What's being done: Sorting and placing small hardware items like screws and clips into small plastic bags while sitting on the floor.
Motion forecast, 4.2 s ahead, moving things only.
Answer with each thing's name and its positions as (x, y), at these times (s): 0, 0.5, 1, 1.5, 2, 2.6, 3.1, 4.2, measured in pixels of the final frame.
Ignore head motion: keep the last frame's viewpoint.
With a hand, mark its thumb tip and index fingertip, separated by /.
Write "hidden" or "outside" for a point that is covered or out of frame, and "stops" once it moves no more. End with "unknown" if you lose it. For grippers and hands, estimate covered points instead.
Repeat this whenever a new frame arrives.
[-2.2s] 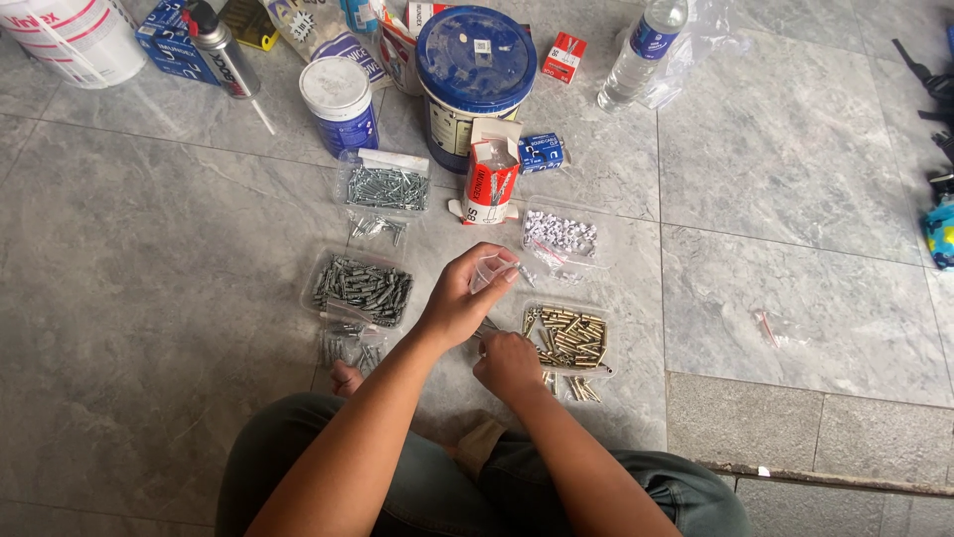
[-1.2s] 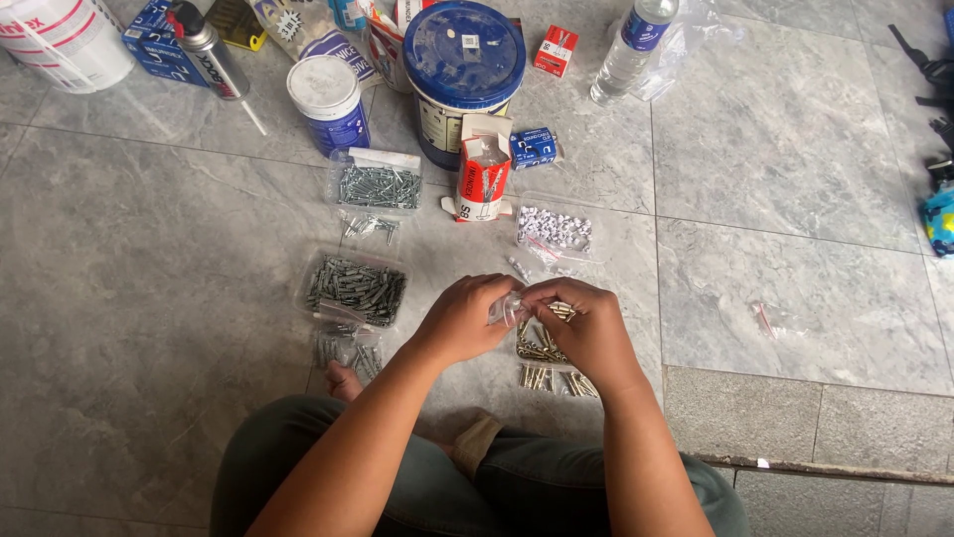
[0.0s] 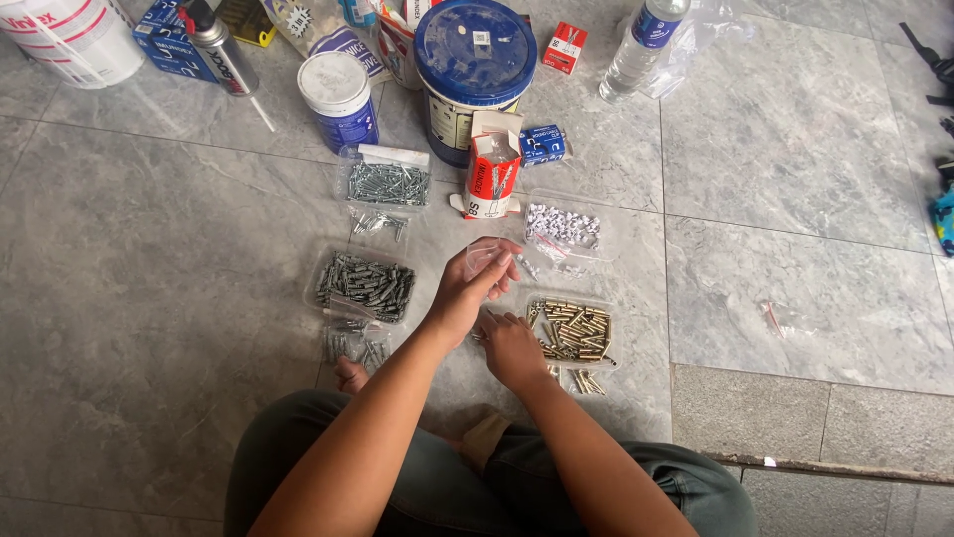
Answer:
small clear zip bag with red seal: (483, 263) (487, 265) (496, 268) (513, 303) (499, 271) (485, 259) (501, 280) (516, 299)
few small silver screws: (480, 333) (477, 340) (495, 321) (520, 294) hidden hidden (538, 275) (529, 288)
left hand: (507, 255)/(516, 250) (511, 259)/(520, 252) (523, 272)/(521, 254) (517, 306)/(524, 294) (525, 265)/(534, 257) (511, 256)/(518, 247) (521, 280)/(521, 267) (534, 303)/(544, 297)
right hand: (483, 342)/(484, 335) (480, 350)/(480, 348) (485, 321)/(485, 321) (526, 299)/(514, 297) (538, 287)/(535, 291) (502, 331)/(500, 327) (552, 274)/(549, 272) (533, 292)/(533, 286)

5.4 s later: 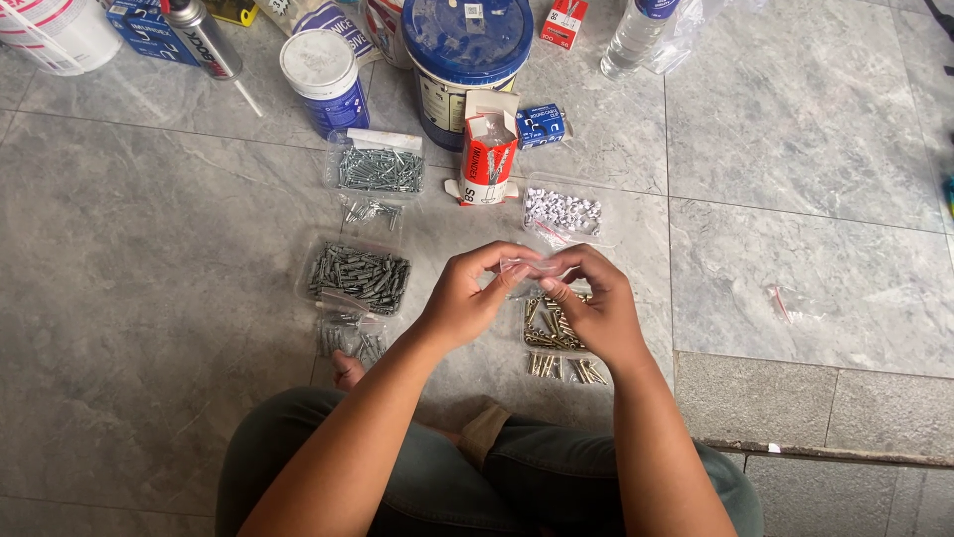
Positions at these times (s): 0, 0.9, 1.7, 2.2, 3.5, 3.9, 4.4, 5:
small clear zip bag with red seal: (528, 272) (531, 268) (521, 278) (426, 230) (399, 213) stops
left hand: (527, 269)/(538, 257) (515, 255)/(518, 252) (525, 281)/(527, 262) (443, 231)/(442, 229) (465, 227)/(464, 221) (488, 256)/(491, 251) (501, 272)/(502, 266) (505, 273)/(506, 267)
right hand: (538, 282)/(548, 271) (557, 266)/(564, 268) (539, 275)/(543, 276) (552, 260)/(553, 250) (730, 221)/(710, 204) (603, 201)/(610, 177) (560, 228)/(566, 206) (598, 204)/(597, 197)

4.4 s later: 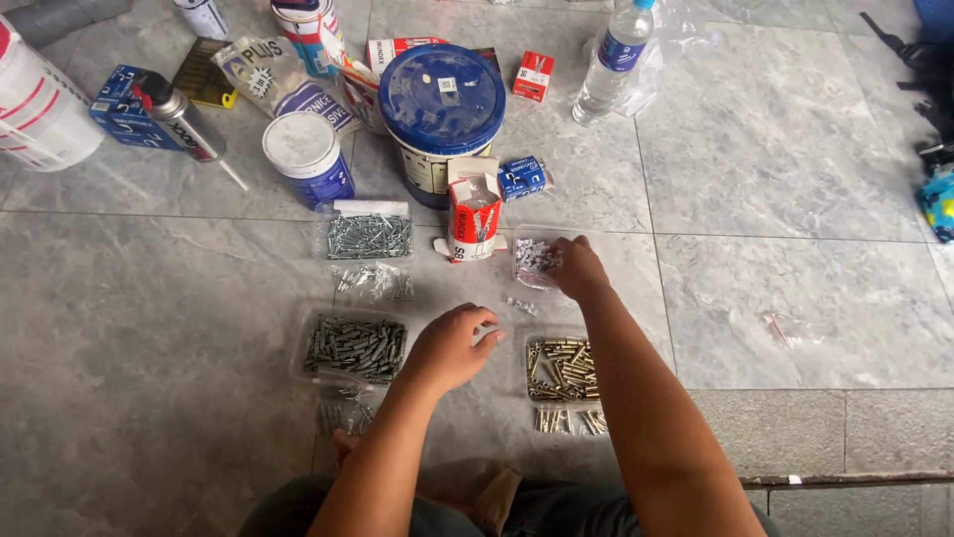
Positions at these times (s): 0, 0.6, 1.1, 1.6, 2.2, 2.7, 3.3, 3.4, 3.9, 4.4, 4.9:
handful of white cable clips: hidden (584, 252) (599, 238) (508, 318) (500, 346) (523, 365) (523, 361) (511, 358) (455, 313) (462, 316) (487, 330)
few white cable clips: hidden hidden hidden hidden hidden hidden (539, 325) (555, 319) (489, 361) (494, 370) hidden
left hand: (495, 337)/(495, 328) (499, 337)/(499, 329) (515, 322)/(517, 309) (467, 286)/(511, 288) (483, 311)/(517, 303) (504, 318)/(543, 321) (491, 311)/(538, 314) (479, 307)/(526, 304) (402, 274)/(443, 257) (410, 275)/(453, 259) (427, 286)/(479, 266)
right hand: (549, 274)/(552, 252) (583, 249)/(582, 242) (611, 234)/(604, 235) (517, 307)/(514, 299) (539, 355)/(529, 344) (524, 357)/(518, 345) (541, 336)/(541, 331) (553, 325)/(553, 325) (498, 370)/(490, 362) (497, 374)/(488, 359) (509, 346)/(513, 328)

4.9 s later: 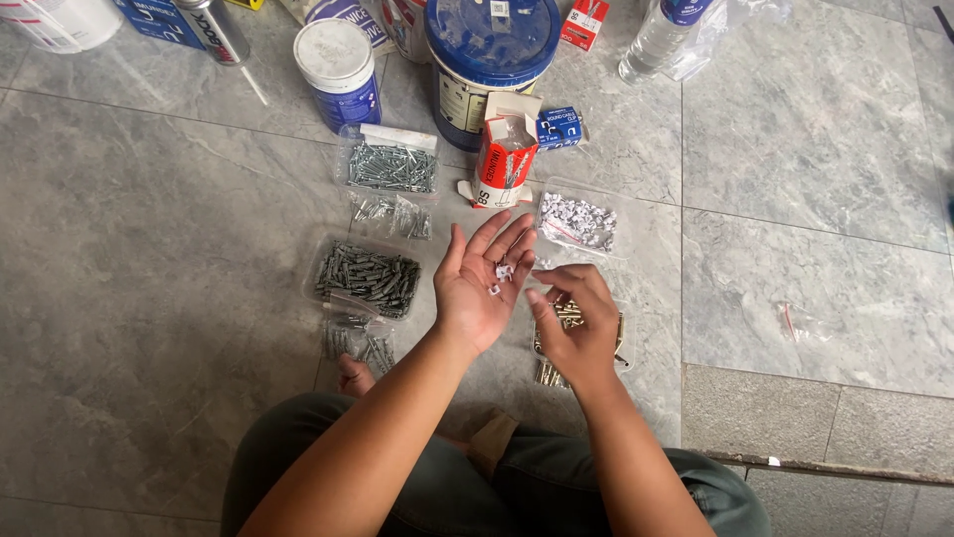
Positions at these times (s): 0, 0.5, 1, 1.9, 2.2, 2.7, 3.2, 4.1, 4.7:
small clear zip bag with red seal: hidden hidden hidden hidden hidden hidden hidden (528, 187) (531, 264)
left hand: (447, 223)/(502, 211) (461, 228)/(522, 214) (462, 228)/(517, 214) (488, 238)/(498, 251) (623, 188)/(609, 195) (559, 151)/(560, 141) (514, 124)/(516, 121) (525, 188)/(517, 187) (507, 250)/(511, 243)
right hand: (524, 292)/(531, 275) (516, 291)/(513, 276) (526, 287)/(518, 281) (498, 317)/(496, 314) (510, 317)/(507, 312) (501, 319)/(500, 316) (500, 317)/(499, 312) (504, 295)/(502, 295) (570, 265)/(564, 259)

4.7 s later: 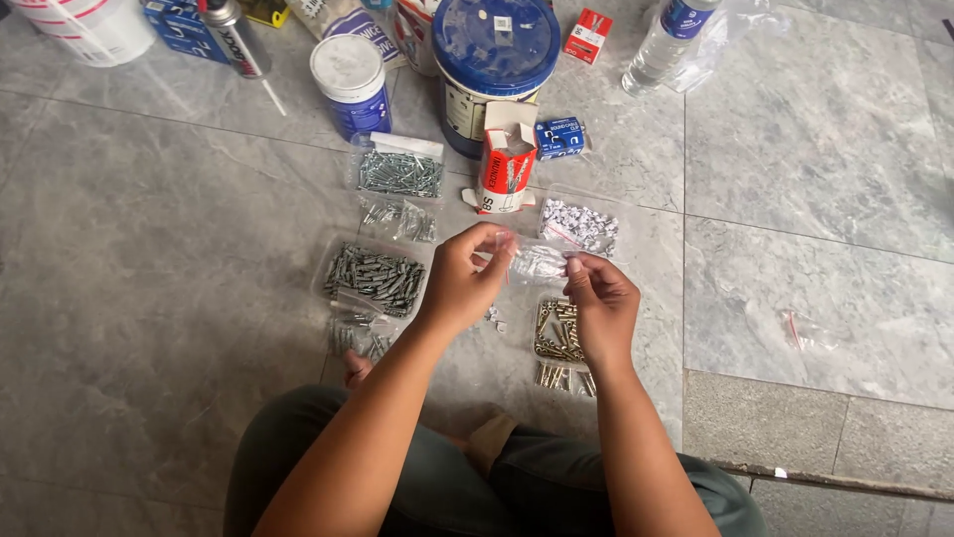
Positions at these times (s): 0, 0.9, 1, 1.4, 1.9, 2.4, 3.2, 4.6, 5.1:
small clear zip bag with red seal: (537, 261) (561, 274) (561, 274) (547, 266) (533, 250) (522, 262) (517, 268) (533, 261) (556, 256)
left hand: (513, 247)/(517, 241) (534, 264)/(542, 258) (534, 259)/(536, 252) (547, 258)/(549, 248) (496, 215)/(469, 193) (492, 215)/(486, 226) (506, 221)/(492, 217) (531, 259)/(533, 259) (532, 249)/(540, 249)
right hand: (574, 262)/(569, 257) (598, 253)/(600, 251) (605, 250)/(600, 248) (551, 271)/(553, 268) (555, 272)/(556, 267) (551, 272)/(553, 260) (540, 276)/(543, 277) (564, 282)/(536, 261) (567, 264)/(567, 255)

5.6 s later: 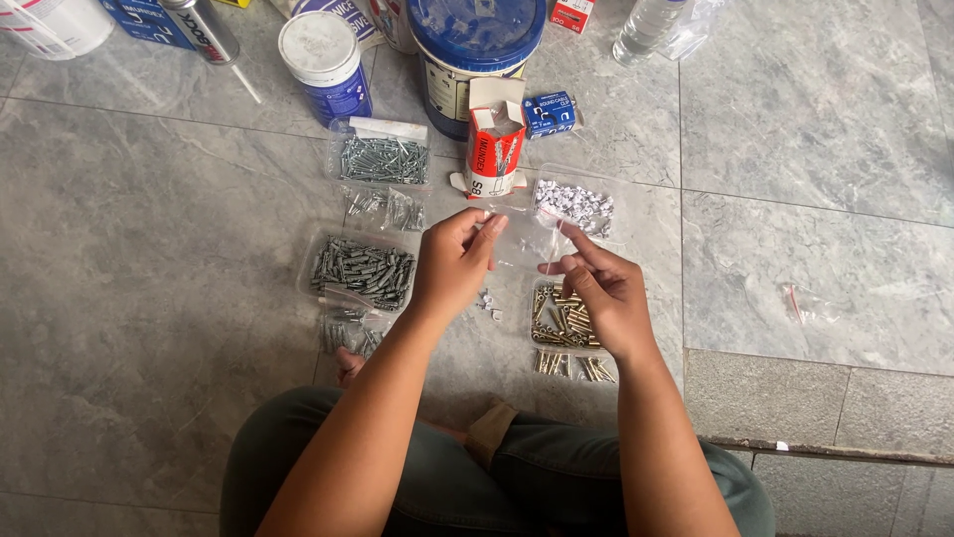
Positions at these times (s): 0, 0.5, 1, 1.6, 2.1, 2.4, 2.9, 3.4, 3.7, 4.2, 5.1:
small clear zip bag with red seal: (525, 234) (525, 267) (512, 253) (499, 233) (505, 238) (520, 250) (526, 249) (499, 228) (498, 232) (496, 231) (526, 263)
few white cable clips: (489, 303) (489, 303) (489, 303) (489, 303) (507, 308) (582, 244) hidden hidden hidden hidden hidden
left hand: (502, 221)/(506, 234) (532, 295)/(532, 240) (523, 267)/(513, 236) (520, 235)/(518, 216) (529, 248)/(518, 222) (524, 271)/(523, 228) (541, 262)/(543, 232) (511, 226)/(518, 212) (514, 229)/(520, 215) (511, 230)/(516, 214) (543, 272)/(547, 249)
right hand: (567, 261)/(564, 224) (559, 264)/(543, 248) (574, 248)/(555, 242) (500, 323)/(500, 316) (499, 316)/(502, 306) (572, 255)/(571, 244) (573, 247)/(568, 232) (487, 319)/(483, 309) (490, 316)/(486, 310) (490, 311)/(489, 308) (550, 257)/(546, 249)

